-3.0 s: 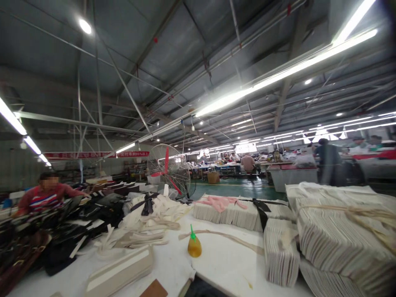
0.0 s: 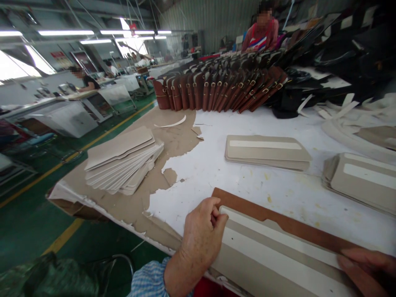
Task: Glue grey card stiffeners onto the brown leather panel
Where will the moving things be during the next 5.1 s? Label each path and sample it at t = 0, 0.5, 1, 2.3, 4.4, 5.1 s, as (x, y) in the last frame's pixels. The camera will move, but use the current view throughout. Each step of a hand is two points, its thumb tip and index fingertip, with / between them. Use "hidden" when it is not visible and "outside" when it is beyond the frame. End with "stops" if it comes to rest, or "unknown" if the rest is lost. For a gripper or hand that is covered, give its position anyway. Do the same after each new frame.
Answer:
grey card stiffener: (278, 260) (278, 260) (278, 260) (299, 278) outside outside
grey card stiffener: (266, 149) (266, 149) (266, 149) (266, 149) (266, 149) (252, 145)
white reinforcing strip: (278, 234) (282, 235) (277, 230) (326, 254) outside outside
left hand: (219, 216)/(221, 206) (222, 213)/(228, 218) (221, 211)/(226, 217) (243, 234)/(244, 219) (372, 173)/(342, 144) (231, 153)/(226, 147)

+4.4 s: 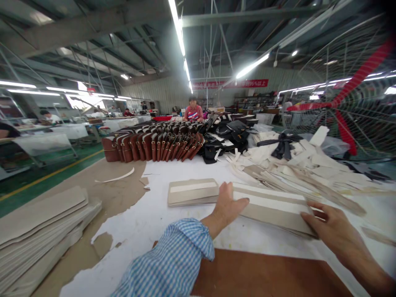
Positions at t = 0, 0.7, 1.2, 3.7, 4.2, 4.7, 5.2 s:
grey card stiffener: (193, 191) (191, 191) (191, 191) (208, 265) (208, 265) (210, 293) outside
yellow glue bottle with green nozzle: hidden hidden hidden outside (306, 253) (274, 267) (211, 272)
left hand: (245, 200)/(233, 184) (176, 201)/(173, 196) (177, 198)/(174, 195) unknown
right hand: (305, 210)/(308, 210) (202, 198)/(202, 196) (202, 196)/(203, 196) outside (323, 252)/(299, 239) (267, 256)/(269, 243) (204, 266)/(214, 259)

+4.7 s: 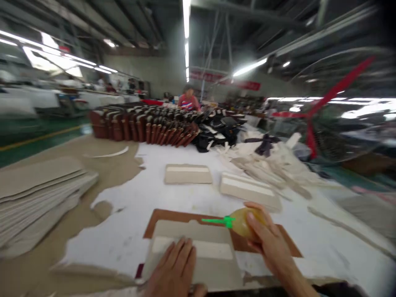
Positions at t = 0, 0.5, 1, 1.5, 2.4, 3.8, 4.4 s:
grey card stiffener: (195, 250) (204, 265) (202, 258) (203, 260) (202, 258) (202, 262) (200, 258)
yellow glue bottle with green nozzle: (247, 223) (203, 227) (191, 219) (184, 220) (179, 218) (205, 214) (220, 213)
left hand: (195, 288)/(197, 257) (208, 295)/(197, 253) (209, 295)/(196, 256) outside/(197, 256) outside/(197, 255) (208, 293)/(197, 254) (208, 290)/(196, 254)
right hand: (244, 214)/(245, 210) (198, 222)/(205, 219) (184, 216)/(193, 213) (177, 218)/(183, 216) (171, 216)/(178, 219) (197, 211)/(205, 216) (212, 211)/(222, 217)

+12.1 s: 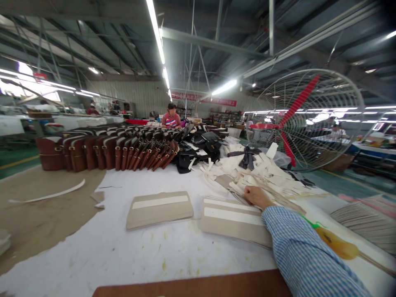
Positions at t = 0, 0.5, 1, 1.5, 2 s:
white reinforcing strip: (238, 189) (251, 178) outside outside outside
right hand: (241, 194)/(243, 190) (252, 185)/(256, 184) outside outside outside

